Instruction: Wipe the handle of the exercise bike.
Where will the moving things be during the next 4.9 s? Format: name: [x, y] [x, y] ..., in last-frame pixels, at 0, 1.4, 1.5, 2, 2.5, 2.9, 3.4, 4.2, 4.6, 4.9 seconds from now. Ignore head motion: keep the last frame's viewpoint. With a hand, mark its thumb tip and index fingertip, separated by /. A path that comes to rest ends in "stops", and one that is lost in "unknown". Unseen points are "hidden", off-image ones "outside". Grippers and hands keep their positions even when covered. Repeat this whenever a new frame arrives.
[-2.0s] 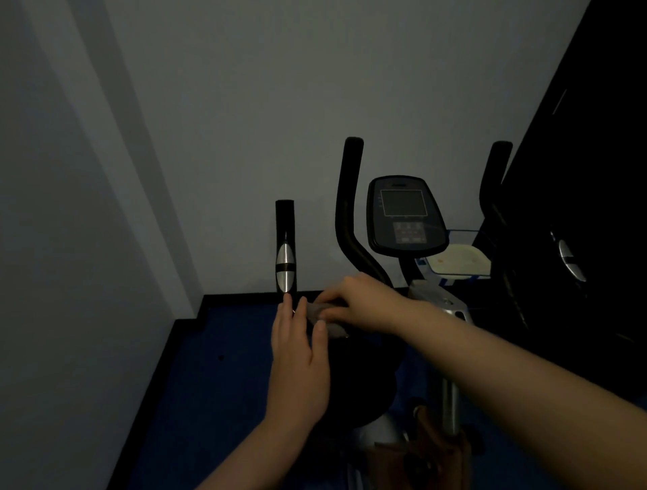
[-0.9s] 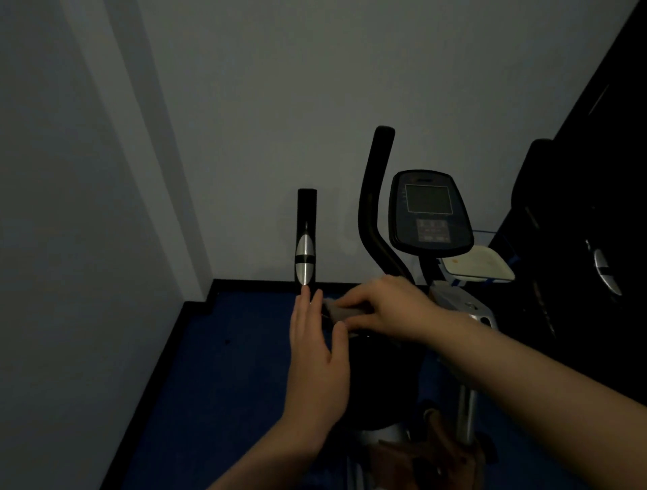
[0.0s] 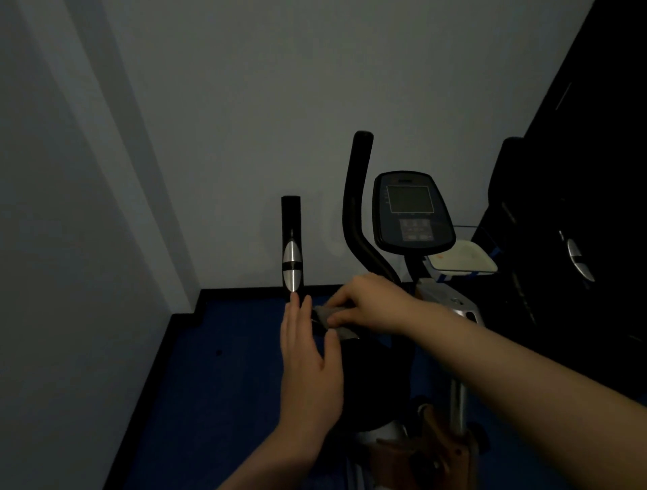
small grey cloth: [335, 321] [297, 270] [303, 302] [299, 253] [295, 217] [293, 248] [309, 316] [346, 319] [327, 319] [324, 317]
left hand: [330, 327]/[308, 288] [275, 247]/[270, 228] [282, 244]/[281, 228] [275, 219]/[284, 201] [274, 209]/[285, 190] [280, 214]/[283, 189] [301, 246]/[292, 218] [325, 321]/[307, 288] [315, 325]/[293, 293] [314, 323]/[293, 293]
right hand: [326, 321]/[319, 309] [291, 257]/[292, 257] [293, 287]/[301, 299] [296, 235]/[302, 244] [291, 209]/[291, 202] [284, 235]/[285, 250] [293, 308]/[309, 313] [358, 327]/[342, 304] [321, 325]/[314, 305] [310, 318]/[306, 303]

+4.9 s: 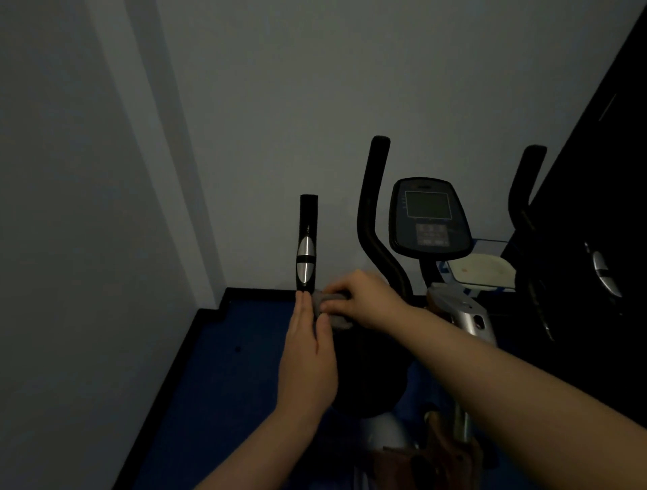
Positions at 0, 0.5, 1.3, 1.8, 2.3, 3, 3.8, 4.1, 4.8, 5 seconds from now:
small grey cloth: [333, 309] [353, 315] [408, 300] [425, 336] [448, 307] [444, 298] [458, 303] [452, 313] [445, 310] [442, 306]
left hand: [321, 311]/[304, 283] [330, 314]/[312, 283] [365, 303]/[351, 272] [372, 313]/[363, 277] [413, 312]/[400, 268] [413, 314]/[406, 280] [411, 316]/[406, 282] [413, 317]/[407, 283] [410, 311]/[405, 281] [409, 313]/[404, 280]
right hand: [319, 309]/[317, 296] [356, 315]/[343, 298] [408, 298]/[410, 274] [430, 329]/[423, 311] [456, 297]/[447, 285] [452, 290]/[444, 294] [463, 310]/[469, 279] [461, 311]/[462, 279] [454, 305]/[447, 284] [449, 302]/[439, 288]

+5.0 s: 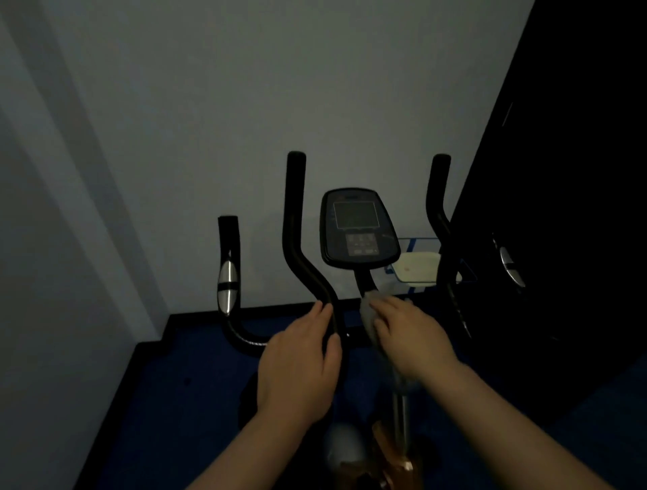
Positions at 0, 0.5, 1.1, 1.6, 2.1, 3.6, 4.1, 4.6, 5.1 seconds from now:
small grey cloth: [372, 315] [373, 306] [390, 320] [378, 320] [379, 312] [377, 312] [371, 323] [379, 311] [371, 322]
left hand: [334, 331]/[329, 296] [336, 328]/[331, 292] [334, 329]/[330, 297] [326, 343]/[324, 325] [328, 341]/[328, 318] [328, 335]/[332, 309] [330, 333]/[331, 303] [330, 337]/[333, 311] [329, 335]/[327, 302]
right hand: [378, 311]/[369, 297] [375, 298]/[365, 290] [384, 349]/[385, 316] [381, 347]/[364, 325] [360, 312]/[354, 328] [354, 315]/[350, 322] [363, 328]/[358, 336] [356, 314]/[353, 333] [354, 328]/[355, 332]

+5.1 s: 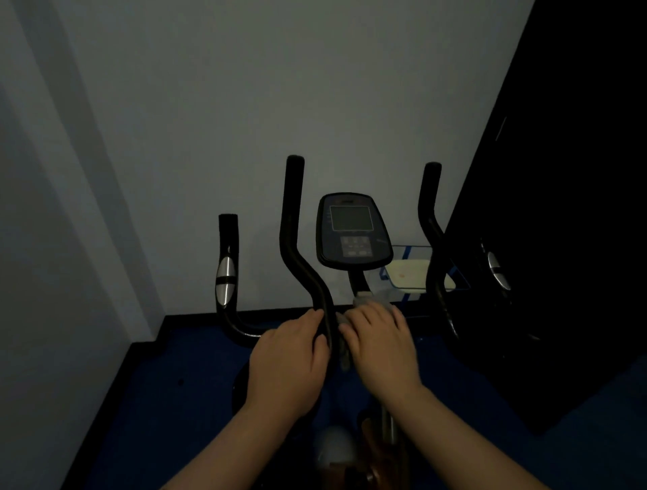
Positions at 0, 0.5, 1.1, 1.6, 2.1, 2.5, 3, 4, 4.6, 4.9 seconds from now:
small grey cloth: [362, 318] [360, 320] [371, 314] [363, 308] [359, 320] [358, 322] [358, 320] [370, 311] [359, 308] [357, 303]
left hand: [321, 327]/[320, 297] [322, 327]/[321, 297] [322, 332]/[320, 309] [319, 332]/[318, 306] [320, 333]/[320, 311] [320, 333]/[320, 309] [320, 331]/[320, 305] [319, 335]/[319, 313] [320, 333]/[320, 307] [319, 332]/[319, 307]
right hand: [346, 323]/[347, 328] [356, 316]/[352, 324] [363, 335]/[361, 317] [359, 293]/[354, 294] [357, 318]/[351, 326] [358, 322]/[353, 329] [360, 319]/[354, 324] [378, 318]/[375, 307] [359, 303]/[353, 300] [361, 299]/[359, 298]

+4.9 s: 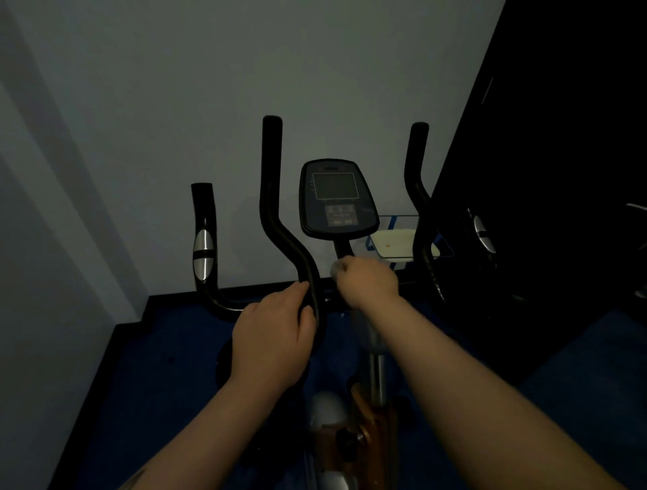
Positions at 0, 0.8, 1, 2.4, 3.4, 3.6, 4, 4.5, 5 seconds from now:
small grey cloth: [344, 273] [353, 282] [343, 271] [353, 276] [358, 285] [357, 278] [348, 281] [346, 271] [346, 272]
right hand: [347, 269]/[345, 267] [359, 266]/[354, 273] [346, 271]/[340, 269] [361, 272]/[362, 250] [363, 291]/[365, 266] [363, 280]/[360, 272] [344, 280]/[341, 282] [353, 275]/[348, 264] [355, 270]/[350, 268]

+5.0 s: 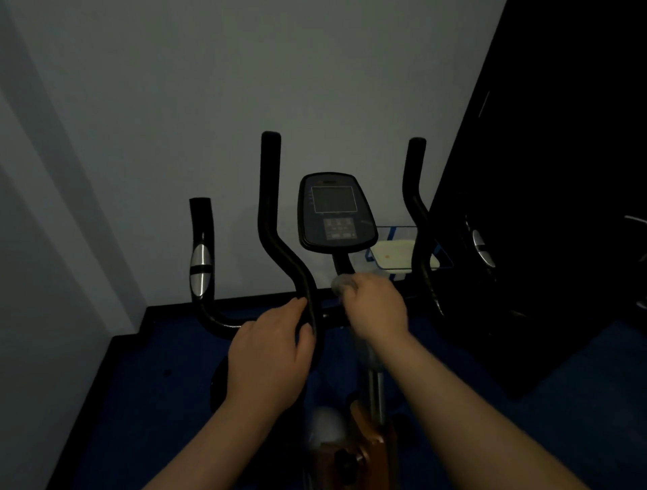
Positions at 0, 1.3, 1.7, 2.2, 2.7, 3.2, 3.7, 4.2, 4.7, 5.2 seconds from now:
small grey cloth: [345, 287] [342, 303] [343, 303] [267, 364] [267, 352] [280, 373] [276, 379] [274, 352] [270, 358] [273, 359]
left hand: [306, 320]/[304, 292] [303, 315]/[306, 292] [263, 321]/[273, 295] [224, 335]/[240, 341] [234, 336]/[254, 344] [236, 337]/[255, 343] [238, 336]/[253, 344] [237, 335]/[254, 340] [231, 333]/[238, 354] [230, 332]/[241, 354]
right hand: [353, 285]/[349, 282] [340, 311]/[330, 312] [347, 279]/[348, 296] [270, 333]/[270, 330] [273, 316]/[281, 338] [288, 354]/[291, 346] [287, 370]/[290, 362] [281, 316]/[292, 336] [278, 350]/[281, 333] [282, 332]/[290, 351]

